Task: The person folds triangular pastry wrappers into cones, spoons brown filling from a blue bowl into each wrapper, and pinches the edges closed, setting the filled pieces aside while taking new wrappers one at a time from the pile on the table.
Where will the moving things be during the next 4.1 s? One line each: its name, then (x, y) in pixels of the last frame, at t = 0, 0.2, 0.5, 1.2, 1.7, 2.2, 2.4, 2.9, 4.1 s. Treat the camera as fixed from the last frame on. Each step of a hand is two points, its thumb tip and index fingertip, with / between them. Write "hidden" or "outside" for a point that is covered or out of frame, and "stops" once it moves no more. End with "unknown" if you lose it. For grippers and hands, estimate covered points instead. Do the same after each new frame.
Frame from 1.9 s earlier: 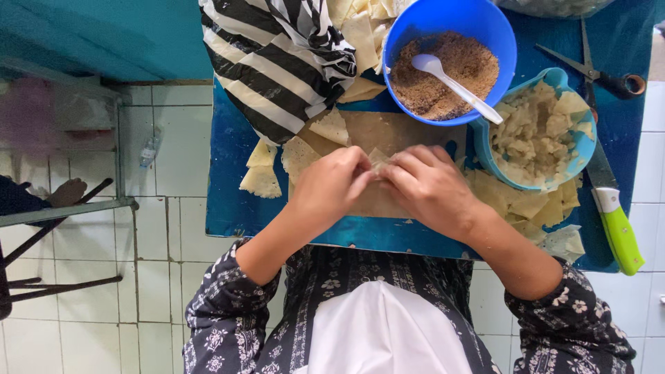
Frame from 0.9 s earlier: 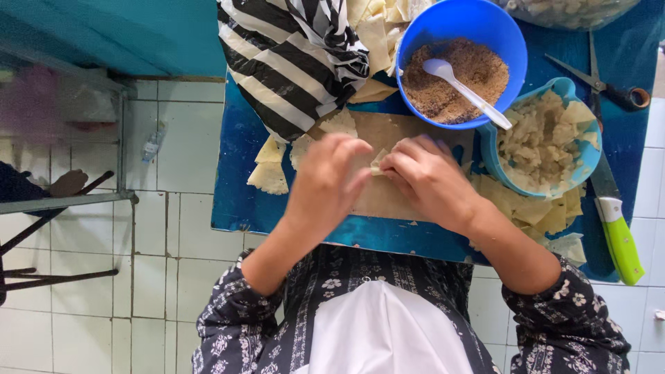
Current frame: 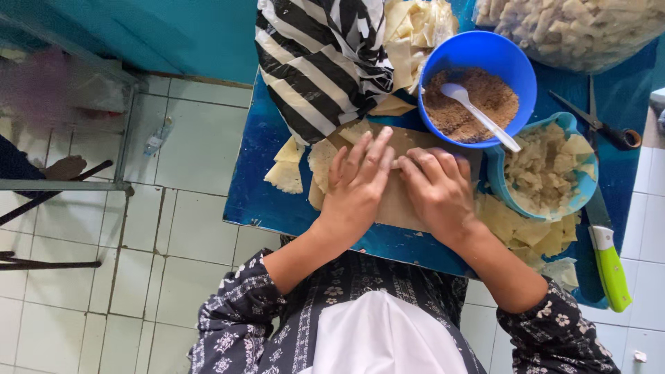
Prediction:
thin pastry wrapper: (396, 164) (389, 160) (403, 134) hidden hidden hidden hidden hidden hidden
thin pastry wrapper: (322, 161) (322, 161) (322, 161) (321, 163) (371, 189) (403, 180) stops
pale pastry wrapper: (284, 177) (284, 177) (286, 177) (290, 177) (307, 155) (389, 179) (311, 149) (317, 169) hidden
torn white pastry wrapper: hidden hidden hidden hidden hidden (416, 173) (441, 158) (420, 204) (476, 204)
left hand: (377, 176)/(386, 148) (347, 188)/(345, 151) (327, 189)/(311, 157) (280, 171)/(260, 153) (297, 172)/(295, 163) (375, 181)/(388, 177) (326, 165)/(322, 151) (321, 184)/(321, 160) (408, 182)/(413, 173)
right hand: (406, 175)/(402, 160) (402, 172)/(397, 157) (431, 143)/(430, 135) (332, 202)/(331, 182) (400, 207)/(383, 185) (423, 174)/(418, 165) (441, 167)/(437, 157) (422, 208)/(412, 192) (500, 214)/(500, 206)

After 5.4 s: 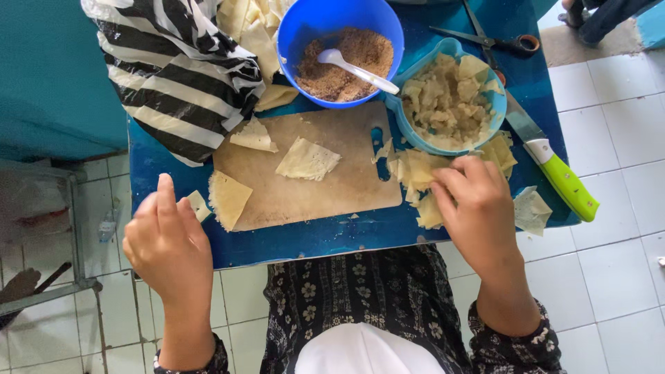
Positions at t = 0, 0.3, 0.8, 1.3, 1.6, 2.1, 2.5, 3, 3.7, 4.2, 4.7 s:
thin pastry wrapper: (308, 160) (308, 160) (308, 160) (308, 160) (297, 159) (293, 157) (303, 165) (309, 160) (298, 164) stops
pale pastry wrapper: (197, 206) (186, 215) stops
small pastry scrap: hidden (436, 165) (342, 209) (323, 191) (308, 170) (304, 168) (316, 176) stops
left hand: (184, 203)/(165, 181) (256, 209)/(254, 193) (331, 214)/(342, 210) (314, 204)/(316, 198) (297, 173)/(291, 169) (291, 186)/(291, 172) (303, 204)/(296, 180) (303, 207)/(301, 175) (297, 183)/(279, 160) (299, 180)/(281, 169) (298, 179)/(280, 166)
right hand: (434, 186)/(437, 173) (447, 173)/(443, 172) (358, 229)/(340, 211) (338, 189)/(328, 180) (315, 166)/(315, 160) (327, 183)/(323, 180) (378, 121)/(361, 97) (439, 161)/(434, 142) (358, 176)/(306, 152) (356, 166)/(317, 135) (340, 159)/(306, 128)

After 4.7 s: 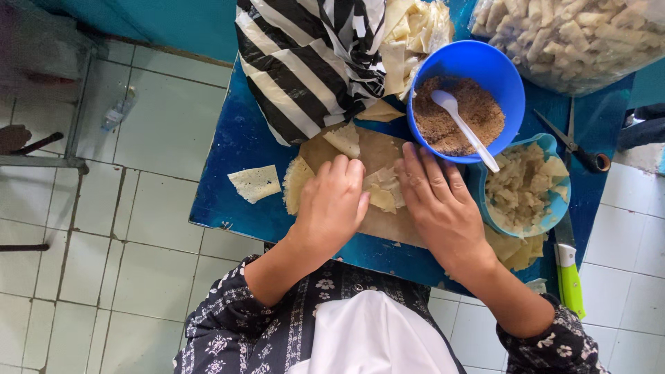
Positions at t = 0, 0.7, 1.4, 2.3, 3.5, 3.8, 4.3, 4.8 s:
white plastic spoon: (465, 129) (465, 129) (465, 117) (504, 156) (471, 119) stops
left hand: (367, 194)/(359, 178) (368, 193)/(370, 179) (367, 195)/(365, 186) (367, 198)/(360, 189) (376, 197)/(373, 195) (375, 196)/(369, 191) (375, 197)/(376, 188) (364, 206)/(377, 187)
right hand: (414, 197)/(401, 159) (460, 218)/(458, 185) (486, 150)/(482, 129) (562, 155)/(533, 163) (491, 139)/(502, 132) (410, 204)/(422, 196) (400, 201)/(403, 193) (395, 218)/(388, 193)

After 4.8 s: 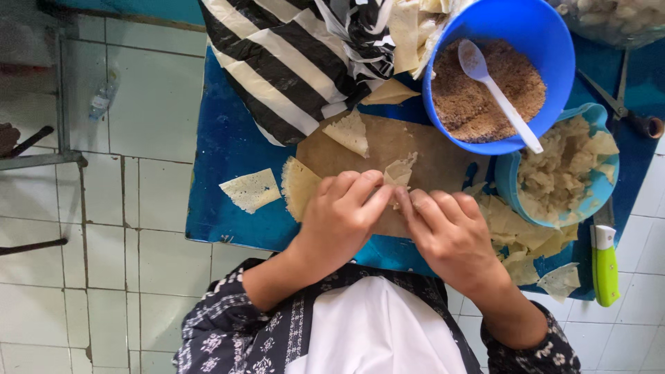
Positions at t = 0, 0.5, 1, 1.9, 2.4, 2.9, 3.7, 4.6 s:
thin pastry wrapper: (398, 177) (401, 175) (400, 175) (407, 177) (408, 167) (393, 158) hidden hidden
yellowish triangular pastry wrapper: (299, 187) (299, 187) (299, 187) (299, 187) (299, 187) (299, 187) (299, 187) (353, 213)
left hand: (376, 207)/(389, 186) (385, 193)/(384, 187) (383, 202)/(395, 194) (385, 191)/(406, 164) (380, 193)/(395, 161) (337, 166)/(324, 115) (271, 188)/(248, 160) (333, 218)/(354, 201)
right hand: (412, 217)/(402, 191) (402, 196)/(408, 190) (403, 205)/(406, 191) (401, 190)/(402, 178) (421, 197)/(413, 166) (399, 169)/(400, 161) outside (374, 242)/(354, 233)

